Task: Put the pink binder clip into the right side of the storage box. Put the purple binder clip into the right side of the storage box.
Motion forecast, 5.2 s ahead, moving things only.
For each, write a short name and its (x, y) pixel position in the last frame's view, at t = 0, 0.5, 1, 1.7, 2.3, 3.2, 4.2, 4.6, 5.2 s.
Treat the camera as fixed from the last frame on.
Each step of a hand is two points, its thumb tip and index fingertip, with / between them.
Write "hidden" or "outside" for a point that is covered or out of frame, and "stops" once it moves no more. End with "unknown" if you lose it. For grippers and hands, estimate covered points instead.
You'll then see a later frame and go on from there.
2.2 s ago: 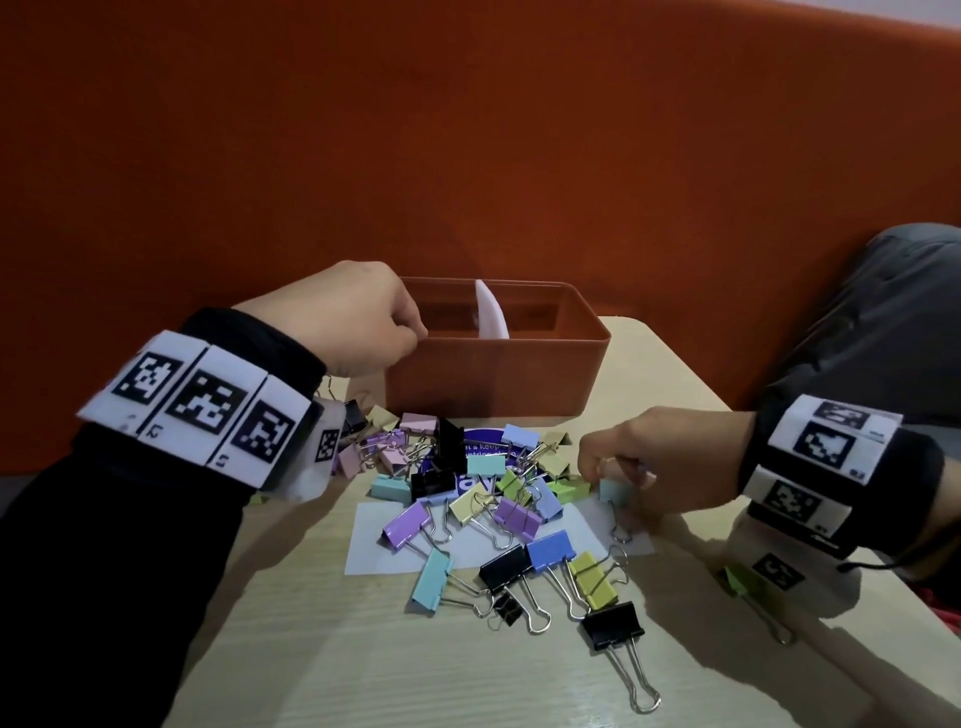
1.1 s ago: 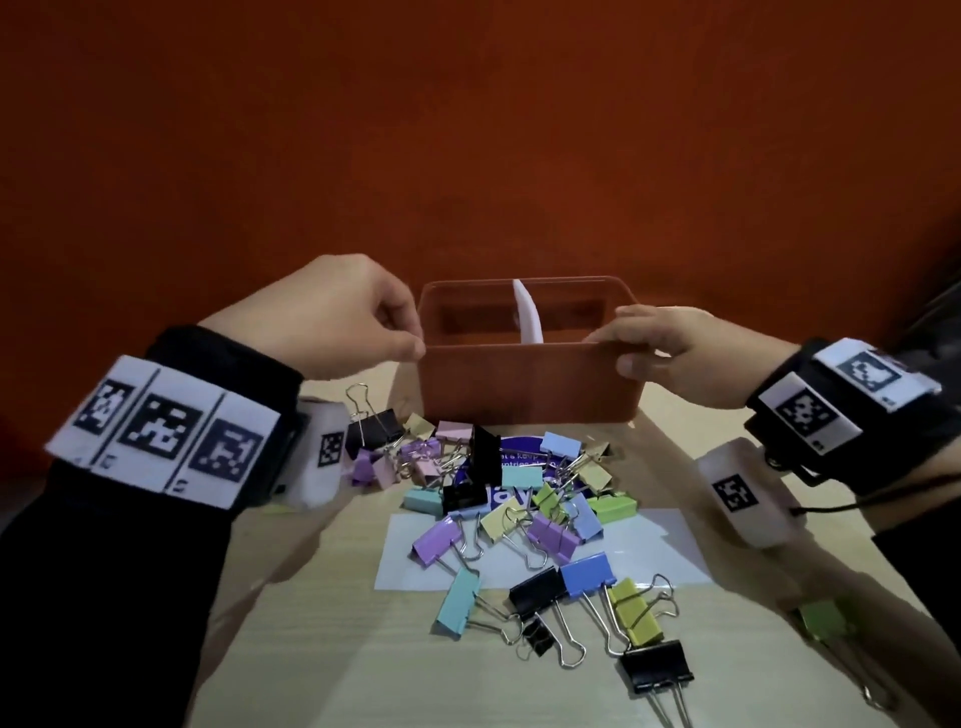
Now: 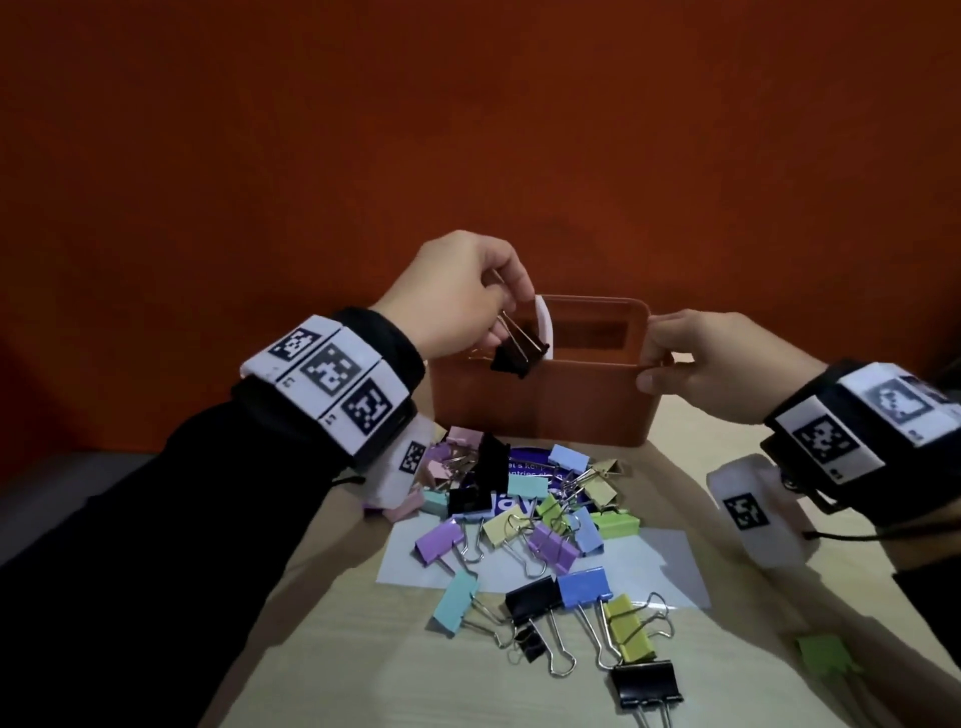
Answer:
black binder clip: (518, 354) (540, 347) hidden hidden hidden hidden hidden hidden hidden
green binder clip: hidden hidden hidden (273, 497) (380, 435) (547, 339) hidden hidden hidden
pink binder clip: (431, 482) (431, 482) (431, 482) (431, 482) (431, 482) hidden (425, 504) (470, 476) hidden
left hand: (495, 290)/(530, 299) (512, 307)/(551, 314) (420, 357)/(428, 357) (282, 518)/(321, 468) (350, 489)/(339, 478) (571, 346)/(579, 319) (412, 493)/(454, 496) (483, 471)/(465, 455) (453, 446)/(482, 466)
right hand: (632, 383)/(646, 380) (613, 407)/(620, 397) (616, 407)/(621, 401) (616, 406)/(627, 407) (617, 404)/(631, 402) (616, 407)/(635, 404) (609, 406)/(618, 399) stops

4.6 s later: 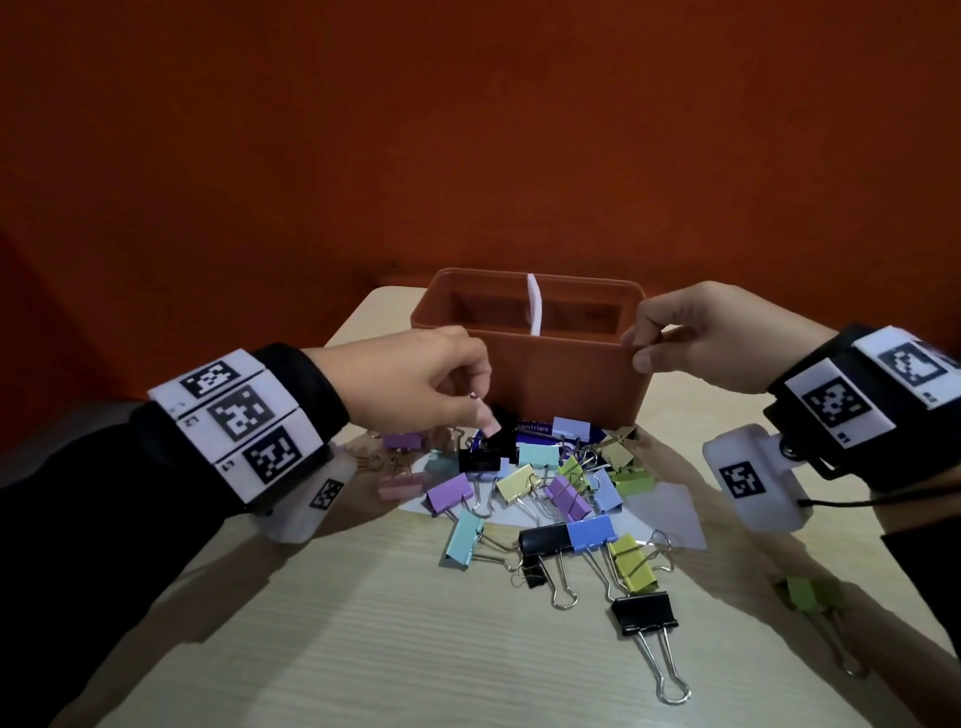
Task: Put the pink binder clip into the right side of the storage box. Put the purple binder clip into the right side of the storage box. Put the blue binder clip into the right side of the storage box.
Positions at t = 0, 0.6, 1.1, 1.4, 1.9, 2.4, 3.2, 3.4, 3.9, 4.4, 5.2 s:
pink binder clip: (486, 420) hidden hidden hidden (553, 300) hidden hidden hidden hidden hidden hidden
black binder clip: (479, 461) (479, 461) (532, 380) (568, 324) hidden hidden hidden hidden hidden hidden hidden
pale yellow binder clip: (407, 407) (407, 407) (407, 407) (407, 407) (407, 407) (407, 407) (407, 407) (407, 407) (407, 407) (462, 363) (567, 279)
left hand: (500, 415)/(484, 400) (472, 393)/(498, 413) (514, 444)/(483, 437) (614, 300)/(578, 313) (583, 321)/(588, 284) (576, 279)/(586, 268) (341, 477)/(356, 452) (392, 434)/(394, 422) (424, 387)/(410, 389) (412, 417)/(406, 409) (580, 310)/(581, 276)
right hand: (624, 364)/(633, 357) (622, 364)/(629, 356) (622, 363)/(630, 356) (624, 364)/(640, 355) (622, 364)/(631, 356) (621, 365)/(631, 357) (620, 364)/(628, 355) (620, 362)/(629, 356) (620, 360)/(622, 356) (626, 347)/(604, 348) (626, 346)/(601, 341)

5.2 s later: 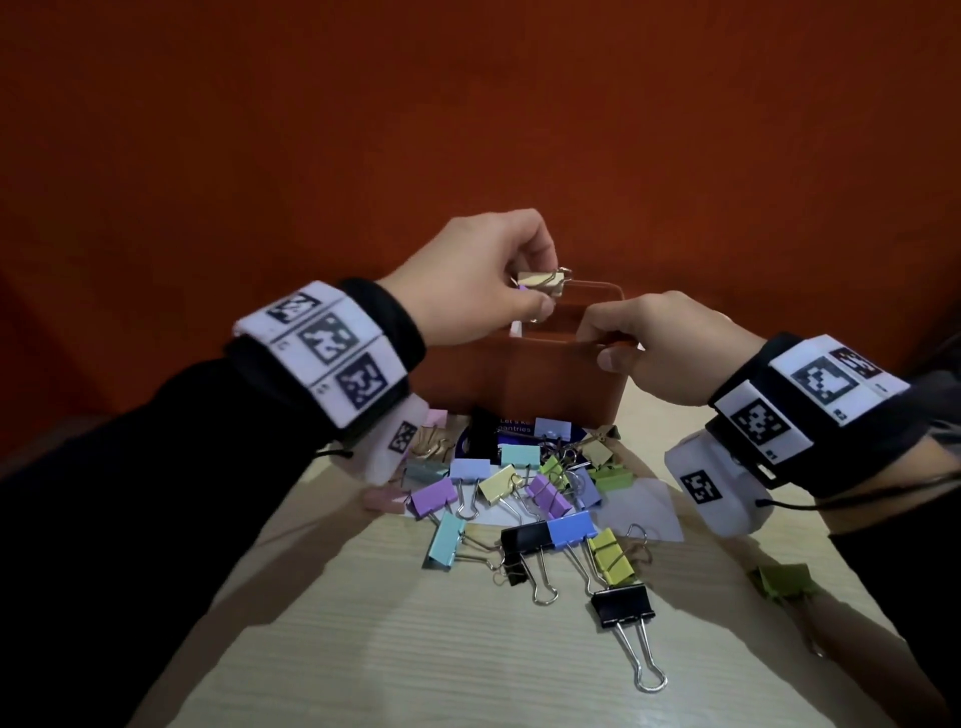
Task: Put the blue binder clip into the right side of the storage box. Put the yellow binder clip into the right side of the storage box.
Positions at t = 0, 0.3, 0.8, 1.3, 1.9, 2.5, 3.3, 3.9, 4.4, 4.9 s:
pale yellow binder clip: (541, 282) (560, 323) hidden hidden hidden hidden hidden hidden hidden hidden
pink binder clip: (435, 417) (435, 417) (435, 417) (426, 426) (396, 401) (381, 419) (534, 284) hidden hidden hidden
purple binder clip: (382, 447) (382, 447) (382, 447) (382, 447) (382, 447) (462, 393) (546, 335) hidden hidden hidden
pink binder clip: (384, 500) (384, 500) (384, 500) (384, 500) (384, 500) (384, 500) (384, 500) (384, 500) (384, 500) (407, 476)
left hand: (554, 312)/(554, 278) (565, 317)/(552, 277) (427, 417)/(463, 404) (431, 435)/(430, 419) (430, 448)/(393, 432) (386, 447)/(398, 436) (562, 306)/(558, 292) (570, 316)/(561, 270) (438, 484)/(425, 448) (381, 492)/(381, 478)

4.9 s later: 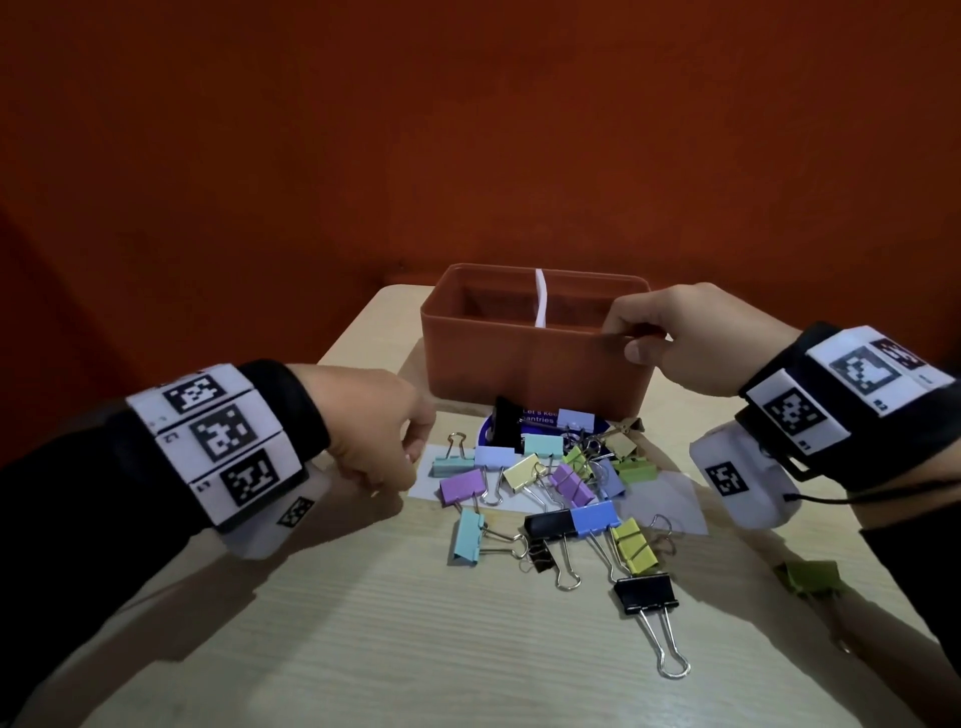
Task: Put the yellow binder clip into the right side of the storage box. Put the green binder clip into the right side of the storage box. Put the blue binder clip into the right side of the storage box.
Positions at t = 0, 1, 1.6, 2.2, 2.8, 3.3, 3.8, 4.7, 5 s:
pink binder clip: (406, 467) (472, 421) hidden hidden hidden hidden hidden hidden hidden
teal binder clip: (452, 465) hidden (581, 303) hidden hidden hidden hidden hidden hidden
light blue binder clip: (494, 456) (494, 456) (494, 456) (494, 456) (494, 456) (494, 456) (494, 456) (511, 387) (562, 277)
left hand: (407, 476)/(407, 463) (474, 445)/(476, 444) (590, 273)/(608, 273) (572, 353)/(560, 343) (436, 521)/(459, 485) (446, 489)/(455, 467) (490, 403)/(489, 419) (531, 365)/(543, 380) (563, 269)/(577, 263)

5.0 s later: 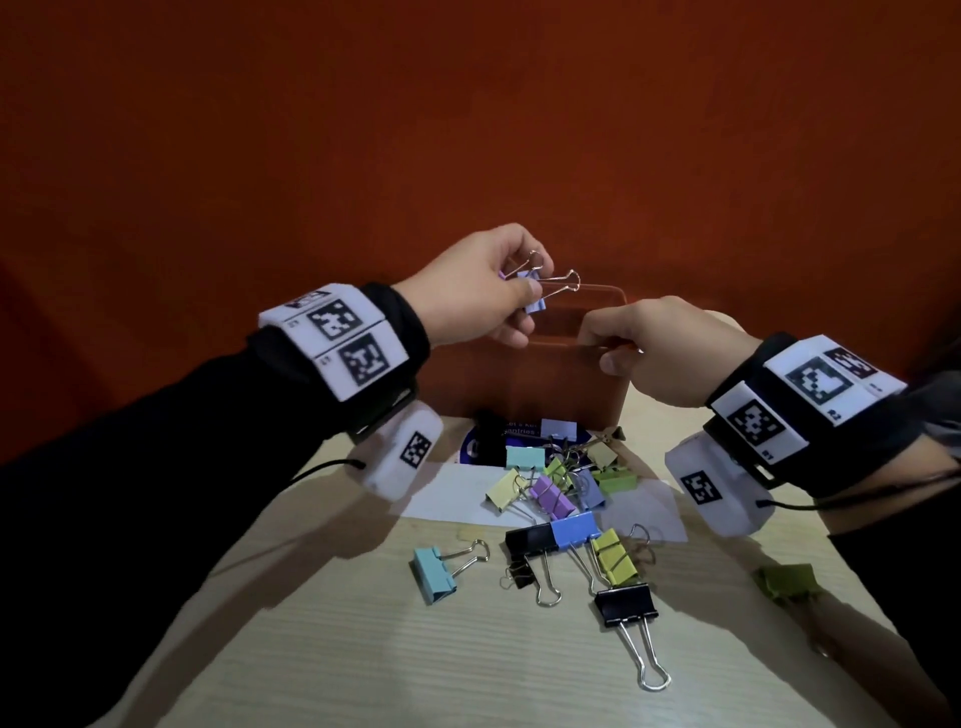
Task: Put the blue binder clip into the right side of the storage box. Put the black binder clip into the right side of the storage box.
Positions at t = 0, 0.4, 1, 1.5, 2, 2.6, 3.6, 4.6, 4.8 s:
pale yellow binder clip: (505, 489) (505, 489) (498, 496) hidden hidden (514, 382) hidden hidden hidden
purple binder clip: (551, 498) (551, 498) (551, 498) (551, 498) (551, 498) (553, 379) hidden hidden hidden
green binder clip: (559, 473) (559, 473) (559, 473) (559, 473) (559, 473) (559, 473) (559, 473) (560, 367) (542, 379)
left hand: (536, 282)/(550, 276) (556, 307)/(583, 262) (499, 503)/(533, 470) (514, 477)/(508, 477) (593, 482)/(544, 466) (542, 353)/(552, 376) (571, 387)/(574, 386) (553, 374)/(581, 356) (573, 381)/(583, 386)

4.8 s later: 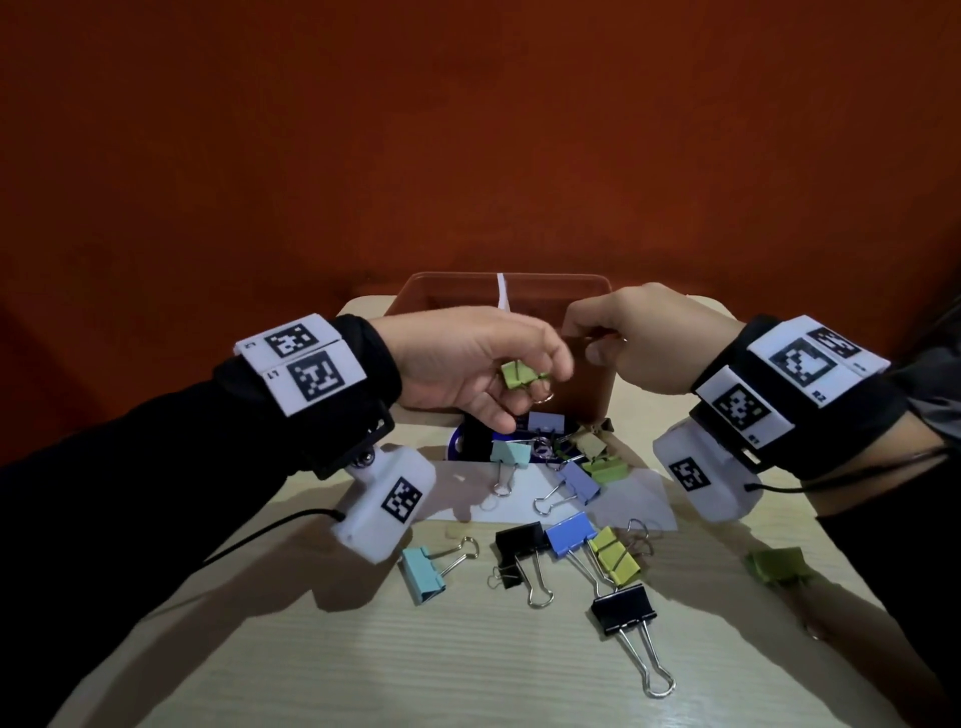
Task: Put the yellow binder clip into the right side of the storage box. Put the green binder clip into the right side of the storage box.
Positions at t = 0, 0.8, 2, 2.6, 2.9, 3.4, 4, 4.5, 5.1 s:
teal binder clip: (510, 452) (524, 475) hidden hidden hidden hidden hidden hidden hidden
large black binder clip: (475, 437) (475, 437) (475, 437) (479, 434) (471, 447) (535, 333) (518, 281) (518, 327) (518, 327)
left hand: (557, 373)/(567, 377) (520, 483)/(524, 453) (521, 306)/(542, 257) (489, 467)/(513, 412) (472, 478)/(489, 442) (538, 337)/(550, 322) (541, 303)/(543, 250) (461, 578)/(445, 515) (441, 491)/(431, 484)
right hand: (590, 338)/(561, 333) (590, 337)/(561, 332) (589, 340)/(563, 337) (589, 337)/(560, 334) (591, 336)/(562, 333) (591, 340)/(564, 336) (589, 345)/(554, 266) (540, 392)/(526, 373) (501, 586)/(445, 555)

